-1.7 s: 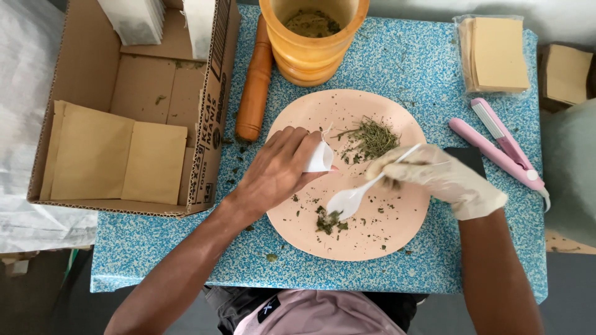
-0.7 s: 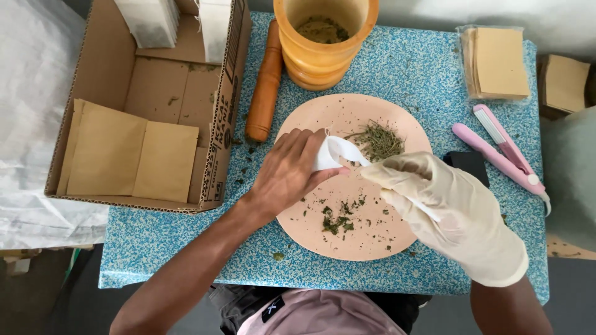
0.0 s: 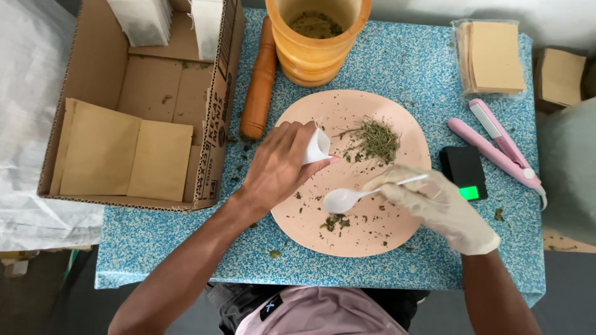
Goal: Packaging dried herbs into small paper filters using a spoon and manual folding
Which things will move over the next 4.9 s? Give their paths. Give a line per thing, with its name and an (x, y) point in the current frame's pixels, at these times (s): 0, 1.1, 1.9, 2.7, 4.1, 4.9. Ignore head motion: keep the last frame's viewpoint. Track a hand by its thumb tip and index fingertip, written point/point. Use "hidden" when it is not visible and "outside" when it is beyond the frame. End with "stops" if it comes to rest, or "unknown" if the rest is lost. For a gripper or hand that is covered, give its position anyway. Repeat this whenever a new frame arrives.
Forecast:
white plastic spoon: (363, 194) (374, 190) (366, 178) (395, 179) (374, 189) (378, 183)
white paper filter bag: (317, 148) (317, 147) (318, 148) (335, 187) (341, 194) (332, 172)
left hand: (332, 159)/(318, 128) (334, 160)/(320, 129) (331, 162)/(321, 129) (339, 207)/(341, 175) (342, 208)/(348, 180) (329, 182)/(336, 163)
right hand: (391, 193)/(370, 190) (392, 186)/(375, 188) (387, 164)/(373, 166) (414, 164)/(398, 166) (393, 169)/(385, 177) (391, 165)/(387, 171)

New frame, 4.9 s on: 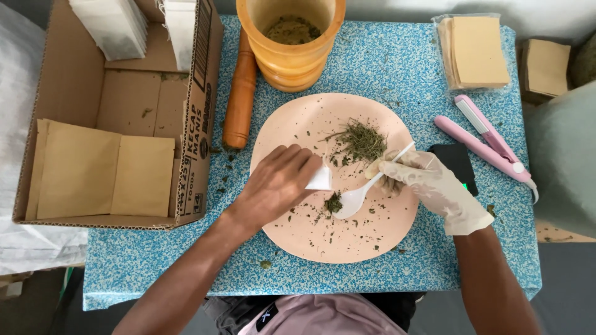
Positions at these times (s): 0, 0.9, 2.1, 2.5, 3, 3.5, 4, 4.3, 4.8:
white plastic spoon: (368, 186) (364, 186) (352, 189) (381, 161) (378, 171) (341, 184) (334, 173) (329, 209) (378, 179)
white paper filter bag: (319, 178) (324, 186) (319, 173) (305, 159) (302, 157) (294, 147) stops
left hand: (317, 188)/(323, 168) (327, 203)/(328, 173) (337, 190)/(316, 156) (325, 171)/(303, 149) (309, 168)/(304, 142) (301, 154)/(295, 136) (300, 153)/(294, 137) (298, 150)/(292, 136) (307, 155)/(291, 145)
right hand: (379, 167)/(376, 173) (375, 166)/(369, 174) (363, 196)/(342, 177) (405, 157)/(386, 156) (395, 176)/(395, 182) (364, 187)/(355, 177) (354, 184)/(345, 164) (354, 212)/(343, 200) (399, 195)/(388, 188)

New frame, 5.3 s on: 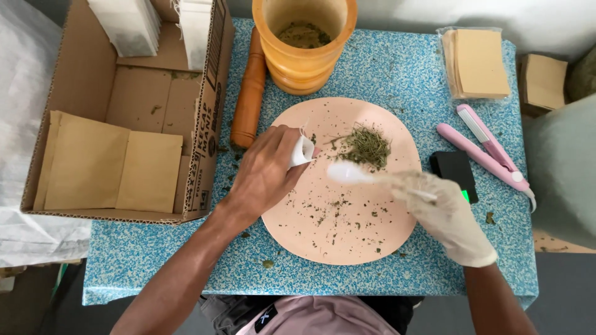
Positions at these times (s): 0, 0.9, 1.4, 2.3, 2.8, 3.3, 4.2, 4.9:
white plastic spoon: (372, 179) (369, 186) (369, 190) (365, 184) hidden hidden hidden hidden
white paper filter bag: (302, 151) (300, 151) (308, 158) (341, 155) stops
left hand: (306, 156)/(303, 142) (319, 159)/(306, 136) (328, 174)/(313, 139) (329, 159)/(327, 153) (328, 165)/(329, 165) (326, 160)/(325, 158) stops
right hand: (389, 194)/(386, 191) (394, 205)/(400, 186) (378, 192)/(371, 180) (336, 158)/(341, 146) (349, 158)/(355, 146) (331, 175)/(333, 157) (332, 168)/(336, 153) (330, 170)/(336, 152)

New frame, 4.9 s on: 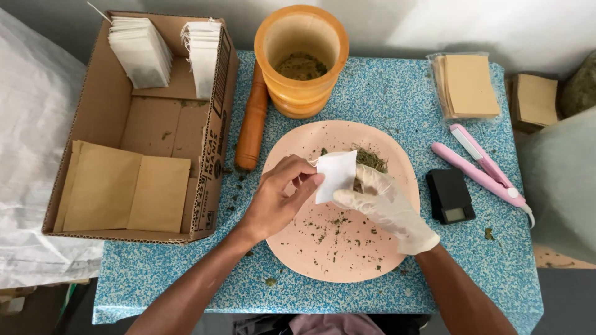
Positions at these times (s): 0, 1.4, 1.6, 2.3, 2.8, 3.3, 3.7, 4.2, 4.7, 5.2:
white paper filter bag: (335, 175) (344, 162) (338, 163) (335, 167) (332, 162) (338, 168) (345, 167) (348, 173) (350, 168) (339, 169)
right hand: (327, 189)/(332, 171) (332, 178)/(330, 175) (338, 176)/(336, 175) (336, 185)/(339, 174) (336, 188)/(338, 179) (332, 190)/(336, 172) (330, 190)/(335, 174) (331, 192)/(336, 174) (333, 195)/(333, 176) (336, 184)/(335, 173)

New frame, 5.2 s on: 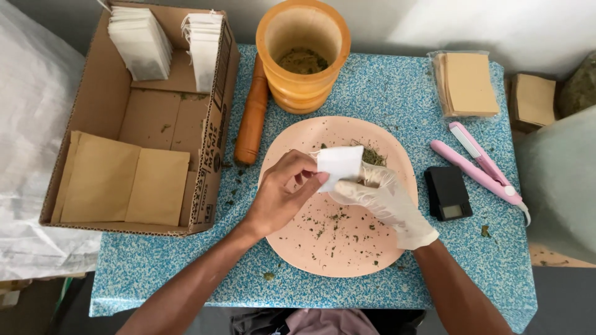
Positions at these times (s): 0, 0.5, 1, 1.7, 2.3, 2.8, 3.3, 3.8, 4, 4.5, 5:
white paper filter bag: (339, 166) (329, 162) (332, 164) (336, 171) (335, 170) (340, 177) (339, 186) (339, 199) (338, 195) (355, 191) (348, 193)
left hand: (323, 179)/(322, 178) (317, 174)/(321, 173) (322, 176)/(317, 181) (325, 182)/(322, 184) (323, 179)/(324, 181) (328, 182)/(329, 186) (326, 182)/(331, 164) (322, 182)/(327, 184) (320, 182)/(328, 184) (320, 193)/(327, 194) (330, 195)/(337, 187)
right hand: (335, 181)/(335, 170) (336, 184)/(337, 172) (476, 207)/(462, 180) (441, 200)/(469, 172) (419, 201)/(459, 167) (353, 185)/(365, 154) (341, 185)/(344, 170) (336, 192)/(342, 181) (342, 198)/(339, 186) (361, 170)/(361, 161) (338, 188)/(340, 175)

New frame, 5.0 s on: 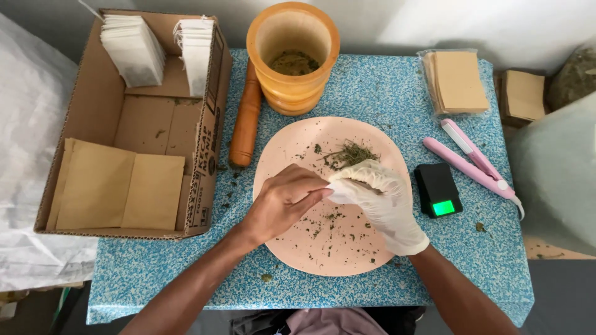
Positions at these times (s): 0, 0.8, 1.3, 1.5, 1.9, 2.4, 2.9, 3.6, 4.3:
white paper filter bag: (342, 192) (336, 191) (333, 192) (331, 193) (341, 196) (442, 173) (439, 175) (439, 175) (448, 169)
left hand: (324, 194)/(330, 185) (324, 190)/(327, 185) (325, 189)/(327, 185) (322, 189)/(325, 186) (328, 189)/(329, 185) (339, 189)/(346, 176) (343, 178)/(348, 169) (338, 176)/(346, 173) (334, 179)/(339, 171)
right hand: (331, 186)/(333, 174) (337, 180)/(345, 169) (333, 183)/(337, 169) (331, 184)/(331, 170) (332, 180)/(337, 169) (441, 156)/(442, 159) (473, 159)/(496, 153) (467, 161)/(487, 172) (478, 161)/(486, 148)

